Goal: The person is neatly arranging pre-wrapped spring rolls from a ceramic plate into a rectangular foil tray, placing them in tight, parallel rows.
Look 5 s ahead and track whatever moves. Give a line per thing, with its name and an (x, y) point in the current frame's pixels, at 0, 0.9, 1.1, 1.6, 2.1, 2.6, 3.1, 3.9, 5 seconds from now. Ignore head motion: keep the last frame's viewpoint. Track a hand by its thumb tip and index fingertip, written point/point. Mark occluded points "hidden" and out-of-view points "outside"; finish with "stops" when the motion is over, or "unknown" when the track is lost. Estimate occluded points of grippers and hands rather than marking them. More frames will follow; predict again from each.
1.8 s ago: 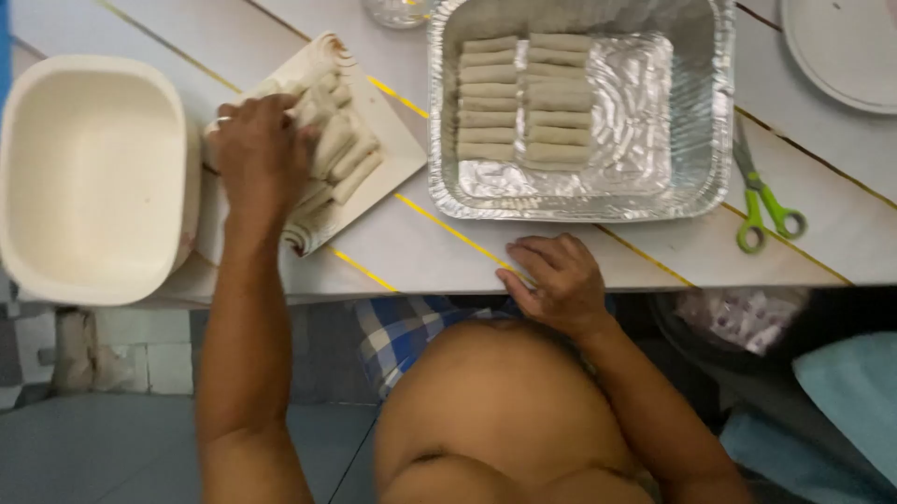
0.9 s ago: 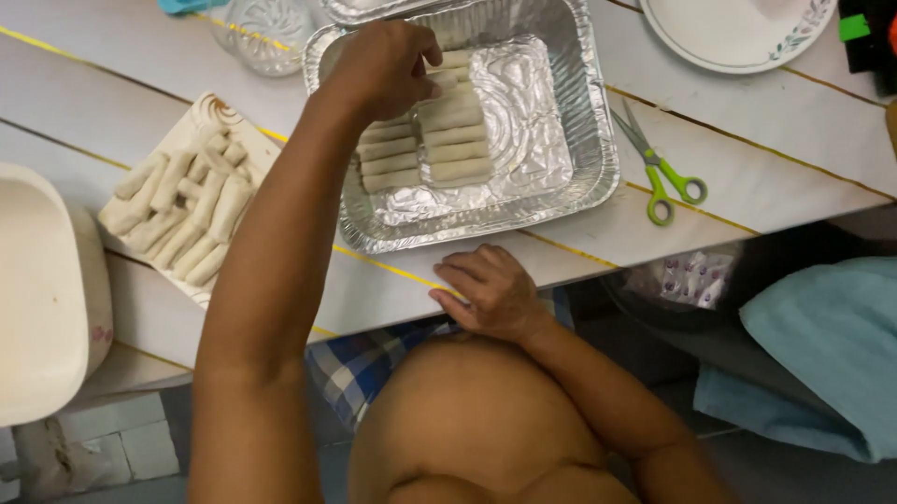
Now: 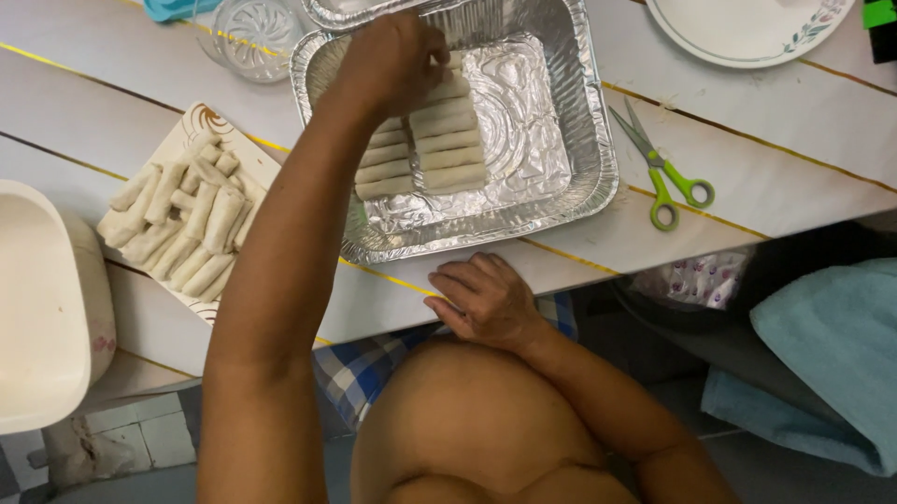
white spring roll: hidden hidden hidden hidden hidden (183, 191) (342, 131) (453, 129) hidden
left hand: (437, 68)/(443, 64) (287, 107)/(293, 84) (174, 155)/(170, 125) (169, 228)/(155, 210) (207, 205)/(192, 199) (206, 205)/(189, 202) (342, 136)/(330, 137) (446, 139)/(450, 127) (430, 138)/(431, 132)

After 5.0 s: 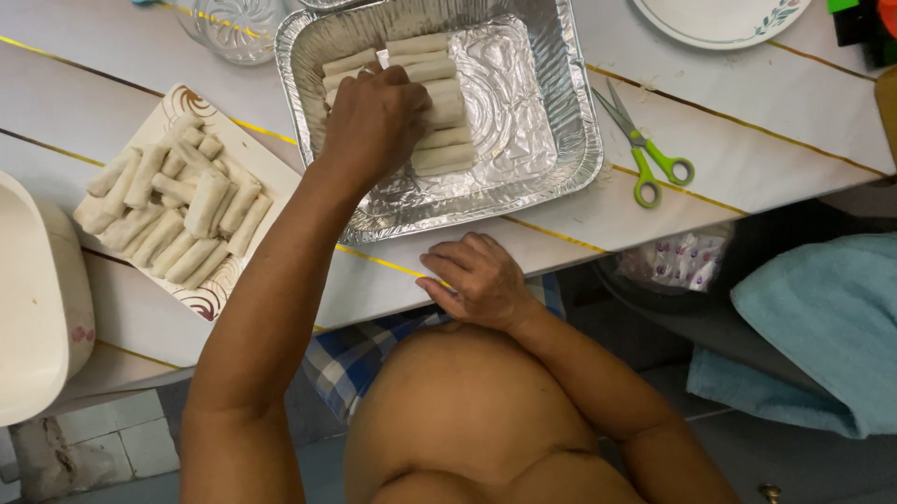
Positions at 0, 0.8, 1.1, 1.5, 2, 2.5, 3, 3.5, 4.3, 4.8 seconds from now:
white spring roll: hidden (394, 119) (382, 143) (379, 140) (371, 141) stops
left hand: (419, 118)/(420, 112) (391, 134)/(379, 121) (349, 146)/(361, 143) (348, 149)/(357, 139) (352, 143)/(353, 127) (296, 96)/(305, 99) (212, 137)/(213, 118) (116, 184)/(109, 164) (75, 205)/(71, 193) (67, 211)/(47, 192)

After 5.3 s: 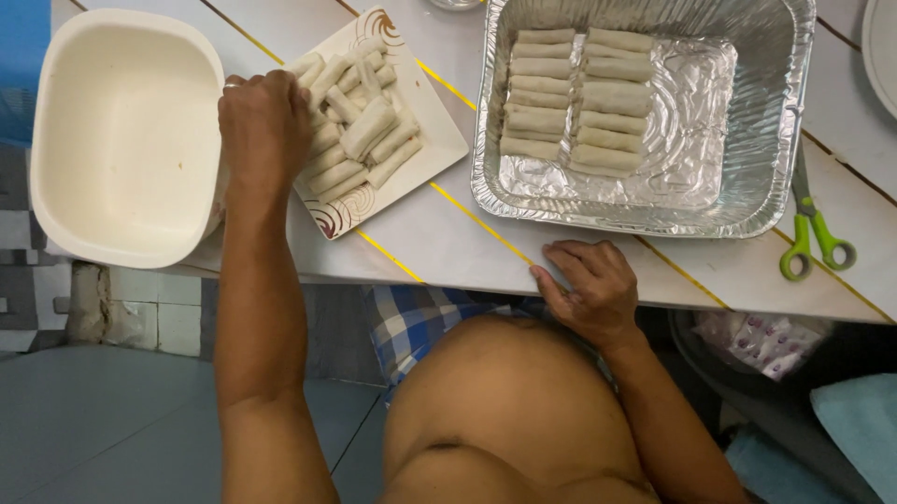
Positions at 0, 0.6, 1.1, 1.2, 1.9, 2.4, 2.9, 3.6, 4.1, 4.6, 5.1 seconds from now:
white spring roll: (307, 74) (308, 75) (331, 43) (401, 60) (555, 106) (553, 104) (553, 105) (543, 105) (553, 105) (558, 104) (620, 116)
left hand: (296, 89)/(288, 104) (298, 92)/(291, 71) (323, 60)/(308, 26) (394, 67)/(382, 34) (523, 103)/(547, 86) (529, 90)/(547, 84) (533, 91)/(544, 99) (529, 58)/(536, 41) (529, 94)/(524, 99) (515, 94)/(524, 99) (600, 115)/(595, 108)

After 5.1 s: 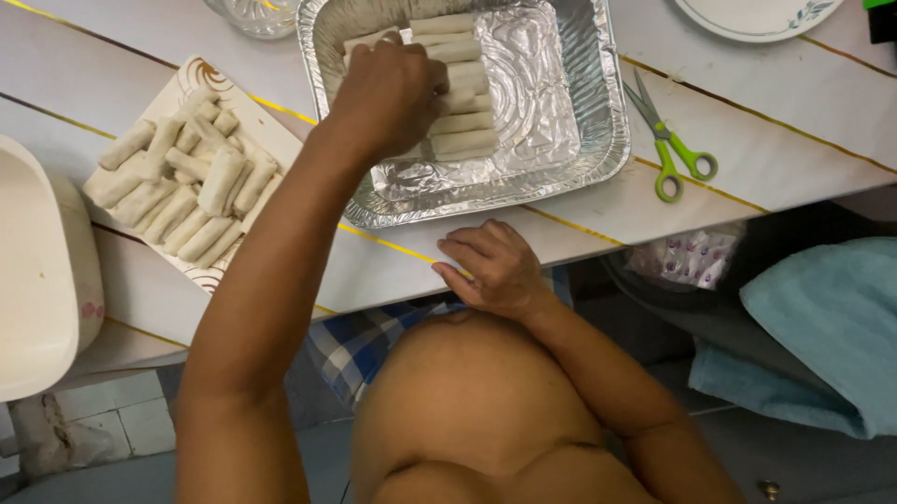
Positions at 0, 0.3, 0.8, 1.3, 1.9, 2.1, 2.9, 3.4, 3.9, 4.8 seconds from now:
white spring roll: (455, 98) (475, 98) (471, 97) (458, 97) stops
white spring roll: (158, 148) (158, 148) (158, 148) (158, 148) (158, 148) (160, 142) (142, 127) (398, 140) (402, 144) (389, 143)
left hand: (440, 101)/(436, 96) (450, 93)/(449, 94) (458, 91)/(451, 65) (335, 63)/(340, 61) (107, 169)/(92, 153) (149, 155)/(128, 138) (146, 142)/(120, 112) (373, 155)/(389, 115) (368, 152)/(387, 130) (330, 115)/(325, 84)

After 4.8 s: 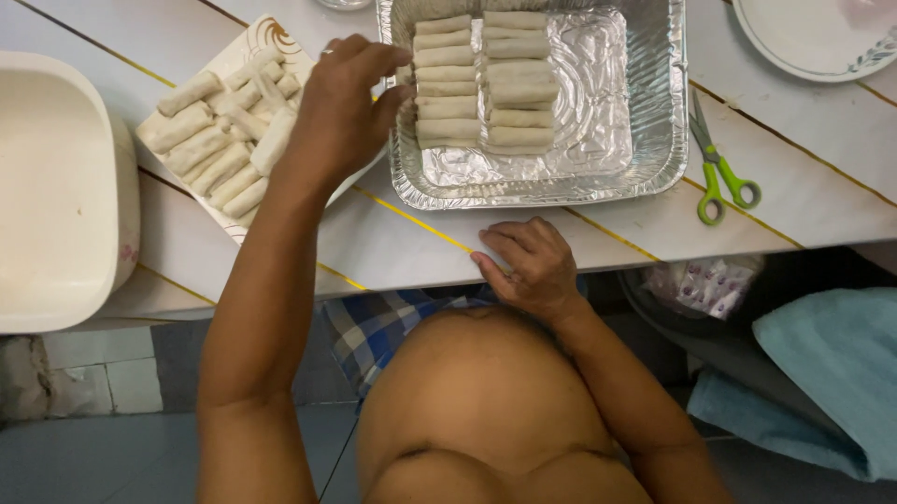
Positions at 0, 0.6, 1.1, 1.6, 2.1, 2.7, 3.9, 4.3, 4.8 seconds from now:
white spring roll: (188, 94) (188, 94) (188, 94) (188, 94) (188, 94) (206, 81) (445, 71) (464, 86) (463, 89)
left hand: (403, 90)/(407, 58) (379, 189)/(360, 168) (386, 209)/(378, 188) (390, 224)/(385, 208) (150, 136)/(145, 127) (186, 95)/(179, 99) (437, 84)/(437, 64) (452, 91)/(455, 83) (450, 85)/(460, 77)

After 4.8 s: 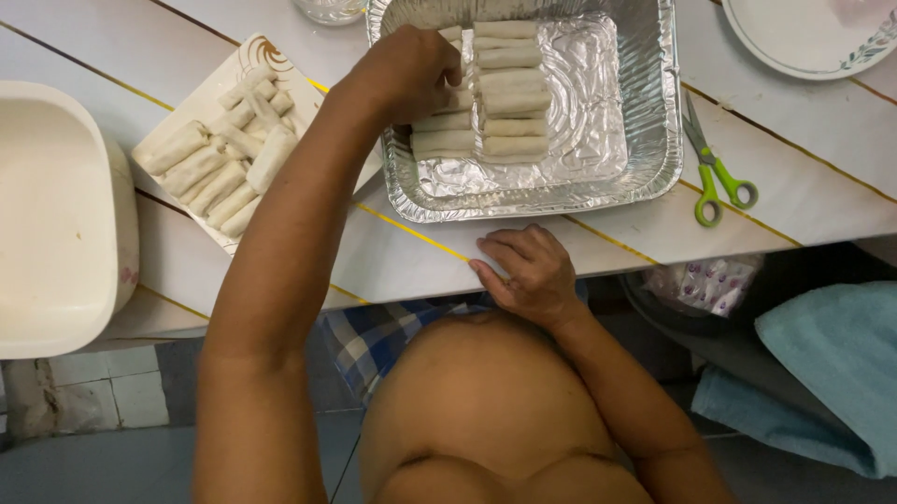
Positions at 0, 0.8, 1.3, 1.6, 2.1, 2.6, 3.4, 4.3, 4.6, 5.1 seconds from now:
white spring roll: (443, 141) (443, 141) (443, 141) (443, 141) (443, 141) (443, 141) (425, 144) (492, 69) stops
white spring roll: (454, 99) (436, 103) stops
left hand: (441, 96)/(451, 87) (441, 84)/(439, 69) (402, 230)/(380, 200) (401, 228)/(376, 200) (400, 231)/(382, 202) (401, 232)/(382, 203) (401, 235)/(383, 207) (401, 231)/(380, 202) stops
right hand: (475, 256)/(481, 245) (474, 256)/(480, 246) (471, 258)/(471, 243) (469, 255)/(470, 240) (470, 259)/(471, 244) (488, 268)/(491, 250) (430, 142)/(440, 143) (497, 80)/(502, 60) stops

